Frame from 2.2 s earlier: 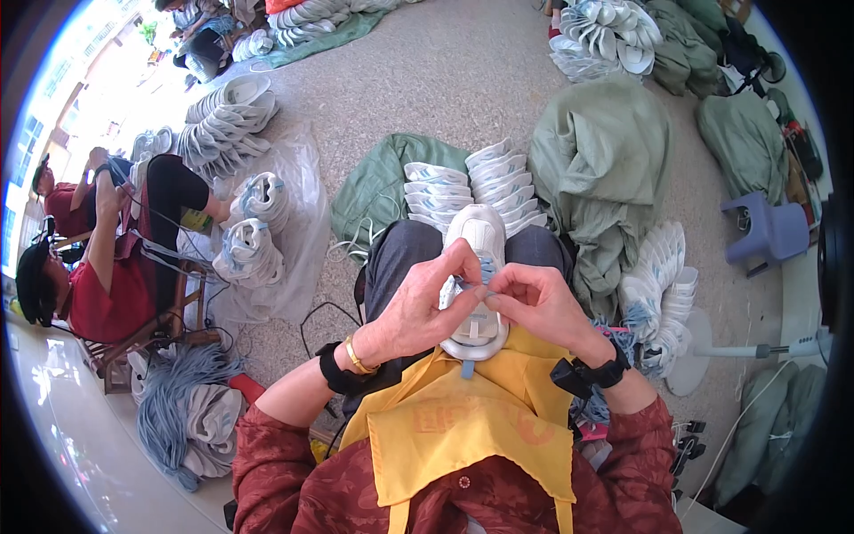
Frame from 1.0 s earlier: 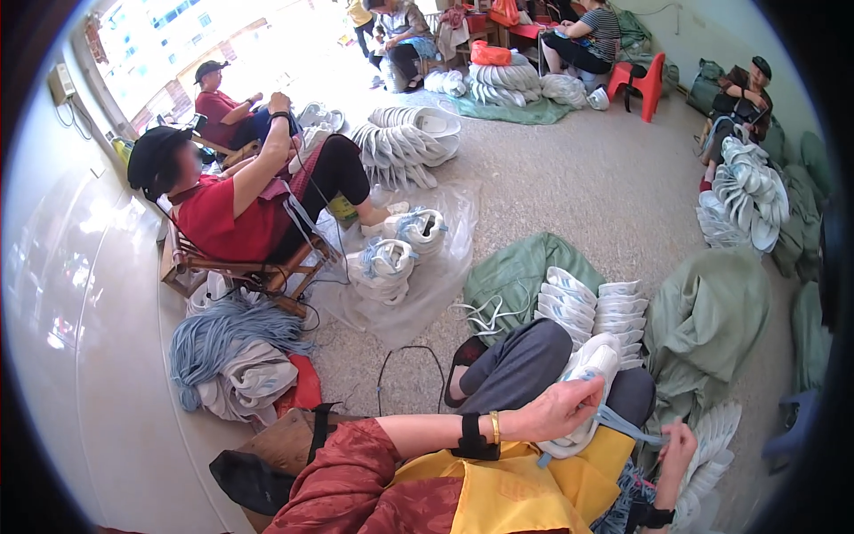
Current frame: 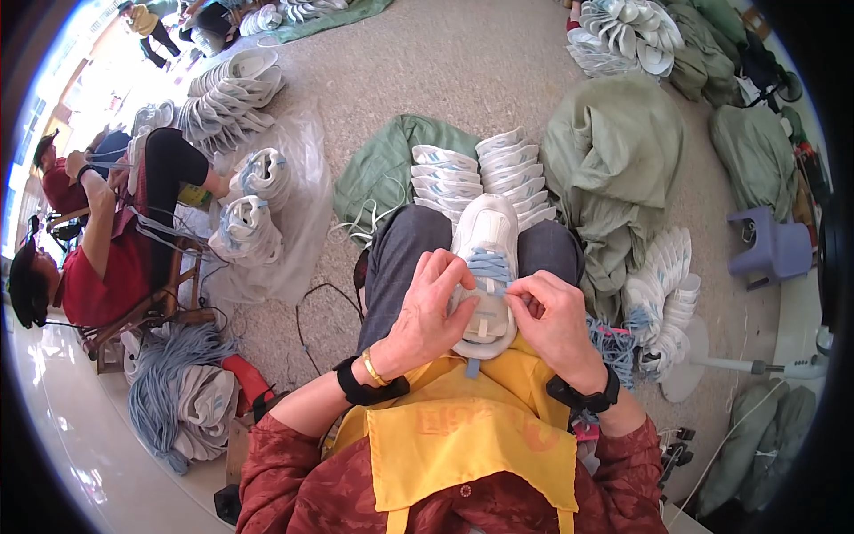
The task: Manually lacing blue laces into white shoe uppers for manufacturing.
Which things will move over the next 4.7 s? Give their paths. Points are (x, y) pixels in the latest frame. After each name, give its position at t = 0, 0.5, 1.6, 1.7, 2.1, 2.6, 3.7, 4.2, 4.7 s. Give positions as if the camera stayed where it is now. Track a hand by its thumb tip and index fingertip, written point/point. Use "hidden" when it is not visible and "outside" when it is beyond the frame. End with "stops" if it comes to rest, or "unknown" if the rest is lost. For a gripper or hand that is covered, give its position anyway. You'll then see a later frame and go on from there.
left hand: (469, 299)/(466, 282) (468, 300)/(468, 283) (469, 297)/(472, 280) (469, 296)/(472, 279) (470, 297)/(472, 282) (470, 287)/(473, 282) (277, 266)/(271, 267) (202, 290)/(199, 295) (421, 301)/(422, 287)

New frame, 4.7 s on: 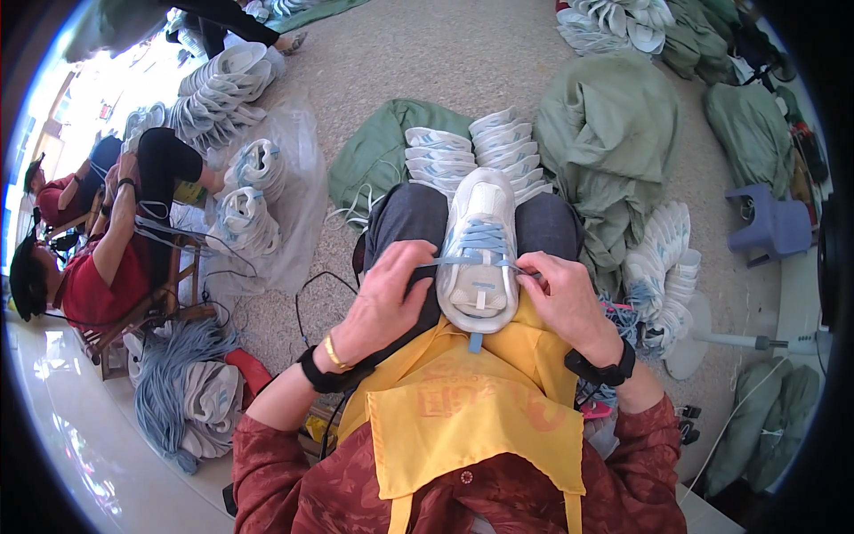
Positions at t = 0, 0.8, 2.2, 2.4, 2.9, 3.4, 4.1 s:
left hand: (421, 278)/(422, 263) (367, 259)/(358, 257) (199, 232)/(193, 235) (198, 235)/(193, 236) (205, 145)/(206, 149) (419, 304)/(410, 303) (430, 272)/(418, 269)
right hand: (523, 276)/(523, 265) (593, 272)/(591, 267) (679, 275)/(674, 270) (677, 278)/(673, 274) (683, 193)/(675, 193) (524, 259)/(517, 255) (519, 258)/(515, 254)

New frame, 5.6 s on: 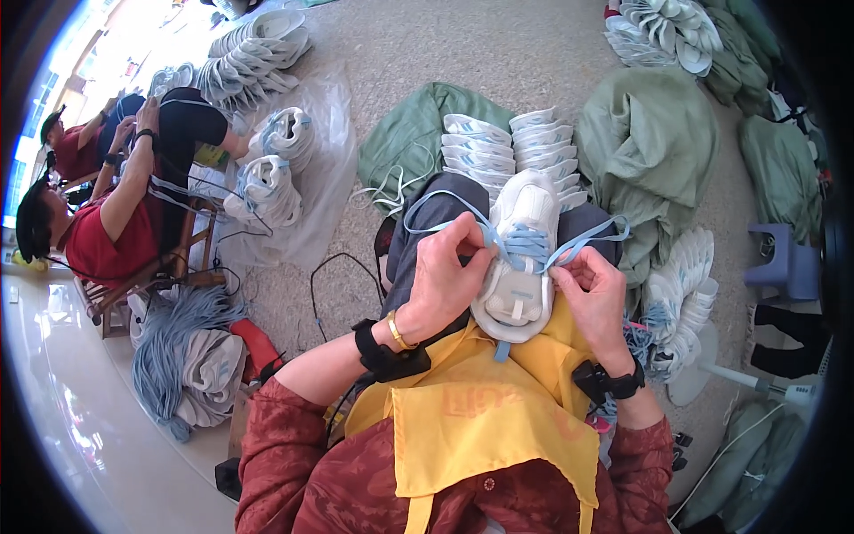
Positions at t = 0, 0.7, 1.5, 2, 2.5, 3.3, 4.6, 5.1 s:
left hand: (492, 249)/(475, 248) (489, 253)/(481, 251) (492, 254)/(479, 249) (500, 265)/(485, 254) (490, 266)/(484, 255) (488, 263)/(485, 254) (406, 253)/(395, 231) (478, 243)/(480, 233)
right hand: (554, 268)/(560, 268) (554, 265)/(556, 261) (551, 283)/(559, 268) (550, 287)/(548, 270) (512, 281)/(516, 277) (517, 267)/(521, 264) (637, 309)/(634, 309) (555, 293)/(562, 286)

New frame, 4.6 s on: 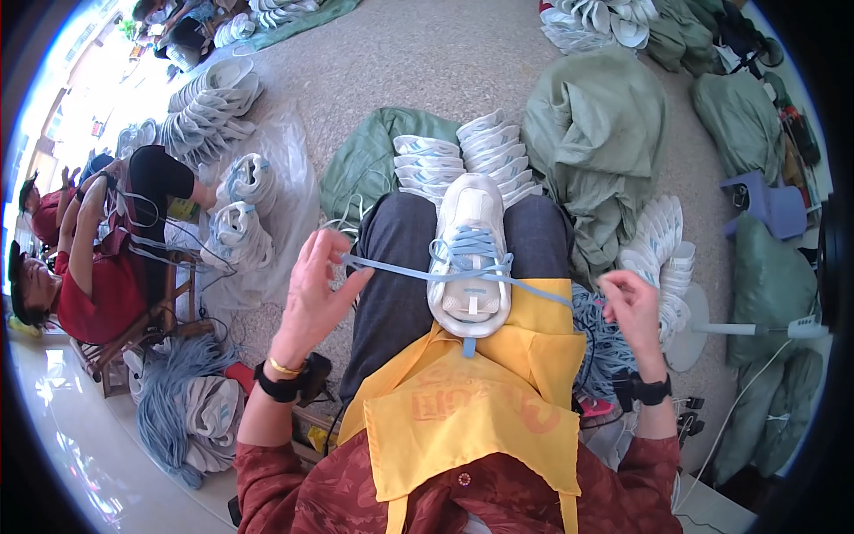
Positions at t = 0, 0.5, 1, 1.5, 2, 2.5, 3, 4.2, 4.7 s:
left hand: (364, 271)/(351, 253) (429, 251)/(429, 242) (434, 259)/(437, 252) (448, 277)/(438, 266) (448, 279)/(432, 276) (433, 281)/(418, 274) (386, 306)/(373, 297) (367, 286)/(360, 283) (293, 280)/(287, 276)
right hand: (604, 285)/(601, 285) (512, 284)/(519, 277) (546, 306)/(551, 310) (539, 277)/(541, 271) (505, 265)/(509, 264) (512, 267)/(511, 255) (513, 283)/(513, 270) (561, 290)/(559, 280) (638, 293)/(635, 286)

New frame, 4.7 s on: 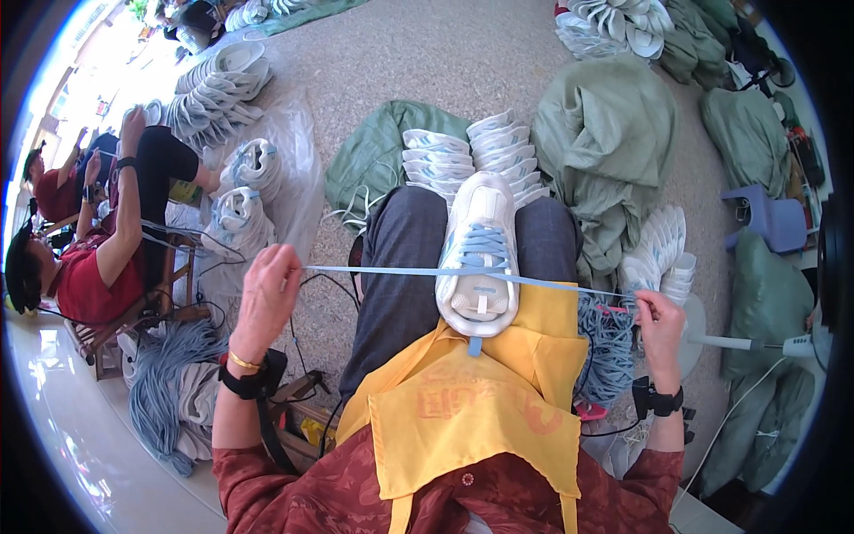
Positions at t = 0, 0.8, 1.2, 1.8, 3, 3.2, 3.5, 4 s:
left hand: (298, 269)/(291, 266) (254, 234)/(250, 231) (281, 171)/(282, 167) (436, 271)/(426, 274) (441, 256)/(434, 258) (446, 262)/(437, 261) (452, 263)/(441, 262) (454, 258)/(440, 257)
right hand: (641, 300)/(638, 294) (628, 303)/(628, 304) (646, 233)/(637, 240) (522, 260)/(519, 258) (518, 271)/(529, 267) (516, 281)/(525, 269) (516, 287)/(523, 272) (521, 290)/(512, 271)

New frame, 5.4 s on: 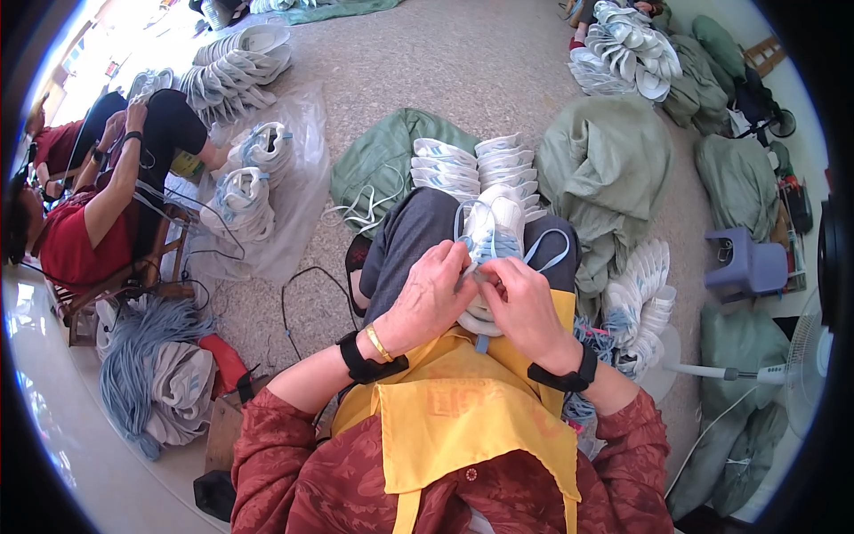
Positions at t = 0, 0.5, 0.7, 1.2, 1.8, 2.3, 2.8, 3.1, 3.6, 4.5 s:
blue shoelace: (495, 248) (495, 260) (504, 261) (507, 261) (492, 268) (494, 264) (496, 263) (497, 261) (495, 262) (489, 261)
left hand: (468, 277)/(460, 267) (464, 272)/(458, 263) (480, 270)/(477, 259) (489, 280)/(484, 283) (409, 282)/(395, 272) (460, 265)/(464, 258) (470, 266)/(472, 255) (470, 261)/(473, 253) (468, 258)/(470, 248) (464, 245)/(454, 257)
right hand: (483, 280)/(488, 275) (531, 314)/(536, 314) (569, 316)/(575, 319) (575, 294)/(573, 308) (572, 328)/(578, 324) (524, 277)/(526, 275) (525, 283)/(526, 275) (511, 296)/(505, 295) (530, 265)/(522, 265) (519, 246)/(519, 252)

